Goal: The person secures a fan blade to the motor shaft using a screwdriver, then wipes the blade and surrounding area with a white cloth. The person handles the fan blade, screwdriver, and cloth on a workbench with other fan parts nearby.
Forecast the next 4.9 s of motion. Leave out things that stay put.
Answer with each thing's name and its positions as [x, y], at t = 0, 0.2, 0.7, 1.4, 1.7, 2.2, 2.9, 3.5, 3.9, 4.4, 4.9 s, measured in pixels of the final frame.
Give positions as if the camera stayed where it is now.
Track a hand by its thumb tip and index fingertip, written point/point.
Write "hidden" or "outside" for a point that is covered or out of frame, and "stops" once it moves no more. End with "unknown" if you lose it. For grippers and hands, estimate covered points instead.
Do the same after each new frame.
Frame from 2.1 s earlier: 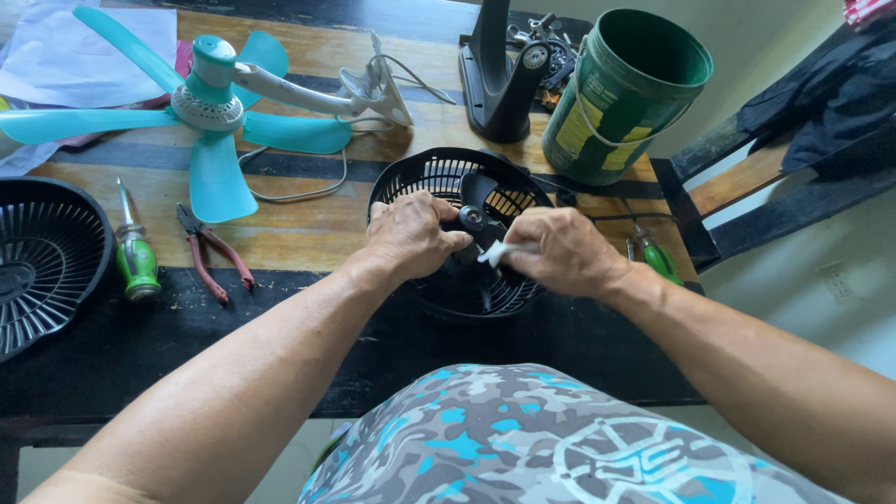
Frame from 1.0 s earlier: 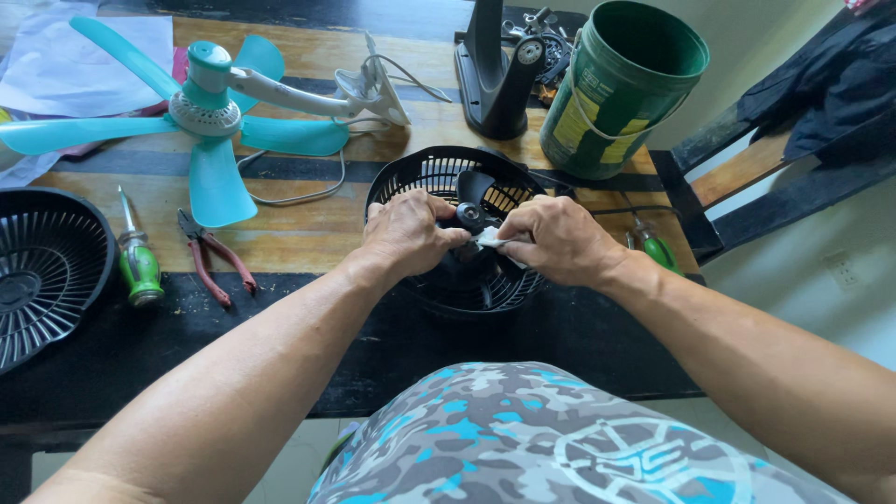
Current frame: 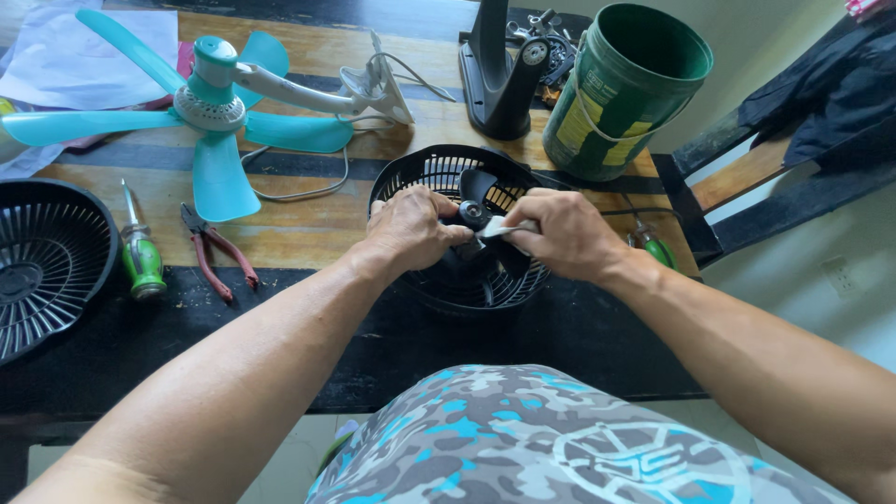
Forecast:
white cloth: [496, 228] [536, 215] [509, 219] [517, 235] [520, 236] [531, 239] [521, 230] [540, 254] [549, 186] [527, 191] [509, 225]
left hand: [472, 235]/[459, 214] [469, 234]/[462, 212] [467, 234]/[463, 212] [466, 236]/[467, 214] [467, 237]/[468, 215] [467, 238]/[467, 214] [467, 240]/[467, 218] [463, 240]/[463, 216] [450, 229]/[461, 201] [477, 253]/[460, 207] [466, 246]/[463, 204]
right hand: [510, 232]/[512, 227] [539, 221]/[543, 219] [504, 219]/[492, 222] [509, 235]/[487, 240] [514, 234]/[489, 238] [526, 232]/[508, 238] [525, 225]/[503, 229] [547, 240]/[527, 253] [567, 178]/[547, 175] [541, 189]/[529, 180] [516, 226]/[497, 221]

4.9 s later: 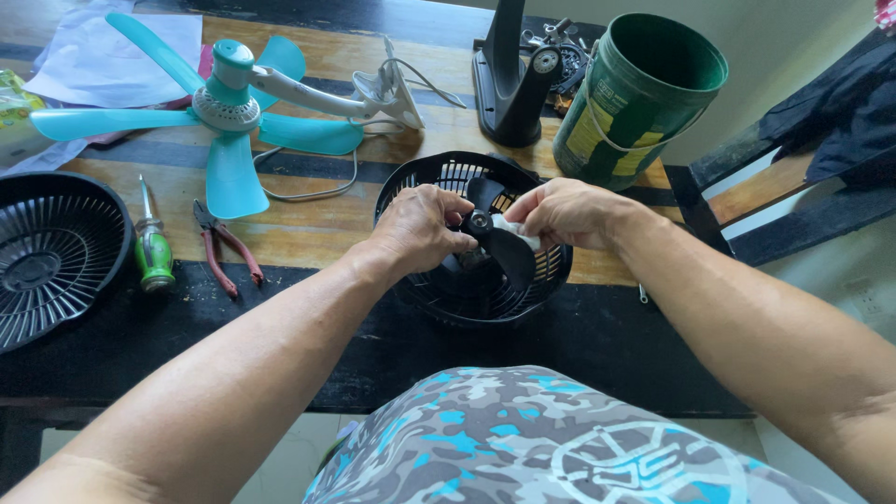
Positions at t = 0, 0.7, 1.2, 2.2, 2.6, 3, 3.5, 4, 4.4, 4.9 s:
white cloth: [515, 228] [523, 234] [526, 238] [545, 234] [529, 236] [537, 235] [508, 204] [546, 195] [514, 219] [509, 221]
left hand: [471, 247]/[471, 207] [471, 245]/[471, 207] [471, 246]/[472, 209] [471, 244]/[470, 206] [469, 245]/[470, 208] [472, 244]/[469, 205] [504, 205]/[490, 208] [484, 229]/[470, 194] [477, 242]/[465, 209] [477, 241]/[466, 209]
right hand: [522, 229]/[504, 224] [507, 222]/[498, 219] [515, 227]/[507, 220] [544, 219]/[522, 196] [524, 235]/[505, 204] [540, 227]/[518, 195] [516, 201]/[504, 148] [537, 192]/[545, 192] [508, 221]/[507, 229] [504, 217]/[502, 226]

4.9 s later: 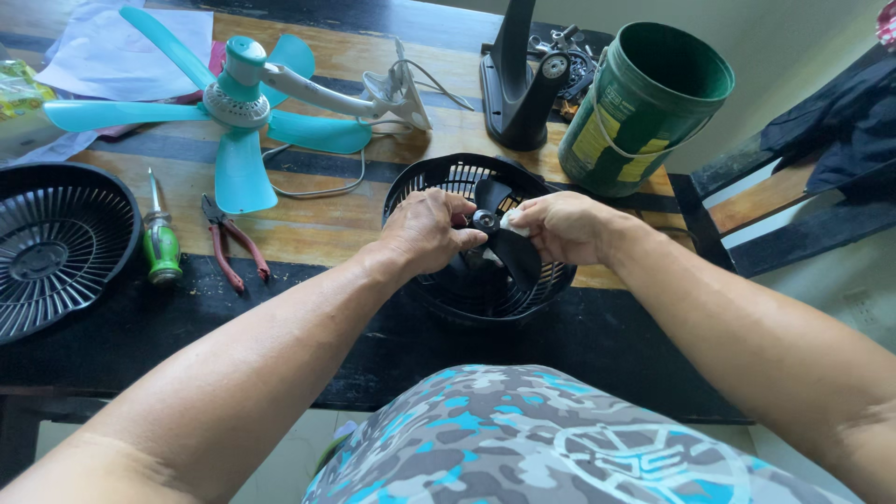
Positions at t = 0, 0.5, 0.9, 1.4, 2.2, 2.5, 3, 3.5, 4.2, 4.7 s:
white cloth: [515, 221] [503, 233] [512, 218] [504, 229] [506, 229] [525, 231] [520, 219] [511, 228] [523, 233] [536, 244]
right hand: [510, 217]/[508, 226] [506, 227]/[493, 243] [505, 210]/[500, 221] [504, 223]/[496, 237] [511, 224]/[502, 240] [520, 219]/[510, 239] [520, 210]/[508, 227] [512, 222]/[507, 237] [520, 227]/[512, 247] [526, 236]/[522, 260]

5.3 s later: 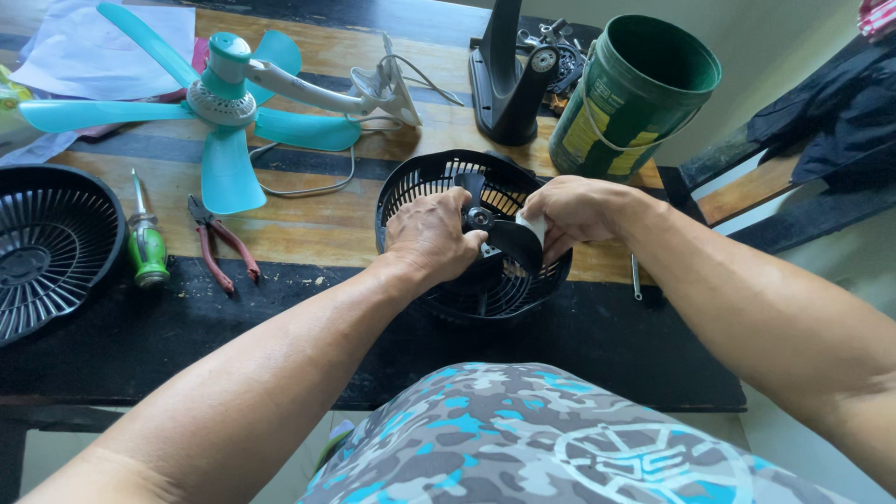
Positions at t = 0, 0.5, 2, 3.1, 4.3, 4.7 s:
white cloth: [532, 224] [535, 251] [524, 221] [532, 230] [521, 216] [518, 215]
right hand: [527, 213]/[519, 233] [517, 240]/[514, 274] [515, 206]/[513, 227] [522, 213]/[516, 234] [515, 196]/[510, 219] [512, 196]/[504, 216]

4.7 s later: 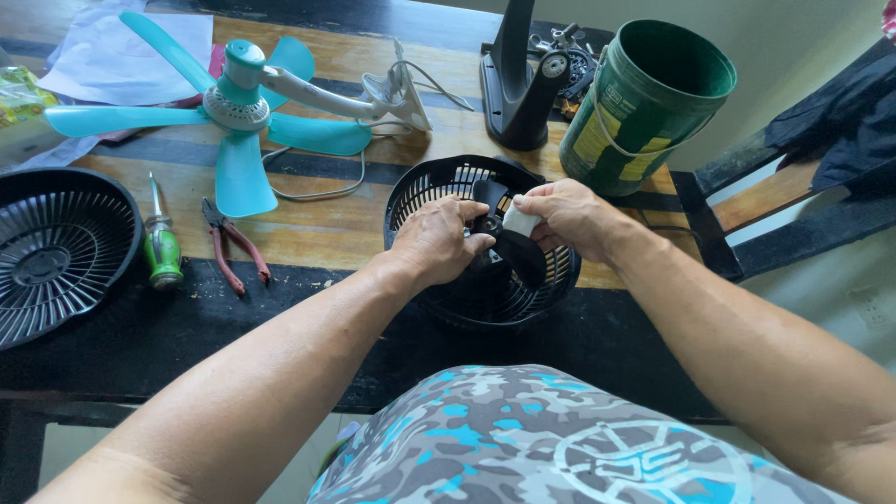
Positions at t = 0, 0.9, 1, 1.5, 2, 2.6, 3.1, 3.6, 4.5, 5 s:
white cloth: [521, 218] [544, 242] [546, 246] [529, 237] [519, 232] [520, 232] [516, 234] [521, 232] [535, 240] [539, 243]
right hand: [515, 200]/[507, 219] [534, 221]/[533, 243] [534, 224]/[534, 245] [521, 224]/[514, 242] [517, 222]/[504, 241] [517, 219]/[501, 242] [513, 228]/[505, 250] [516, 223]/[507, 241] [523, 226]/[518, 242] [527, 221]/[524, 241]

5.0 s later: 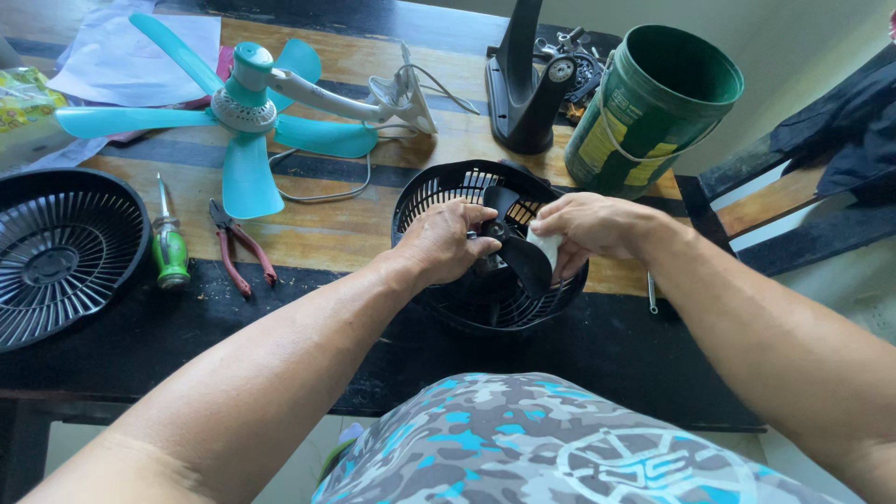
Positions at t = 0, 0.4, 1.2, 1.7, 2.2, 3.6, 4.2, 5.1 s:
white cloth: [543, 244] [540, 247] [524, 238] [520, 279] [524, 282] [553, 285] [553, 282] [556, 186]
right hand: [532, 222]/[528, 241] [530, 230]/[526, 251] [515, 199]/[509, 259] [513, 201]/[515, 270] [506, 212]/[517, 270] [505, 224]/[537, 276] [506, 229]/[544, 273] [541, 185]/[545, 185]

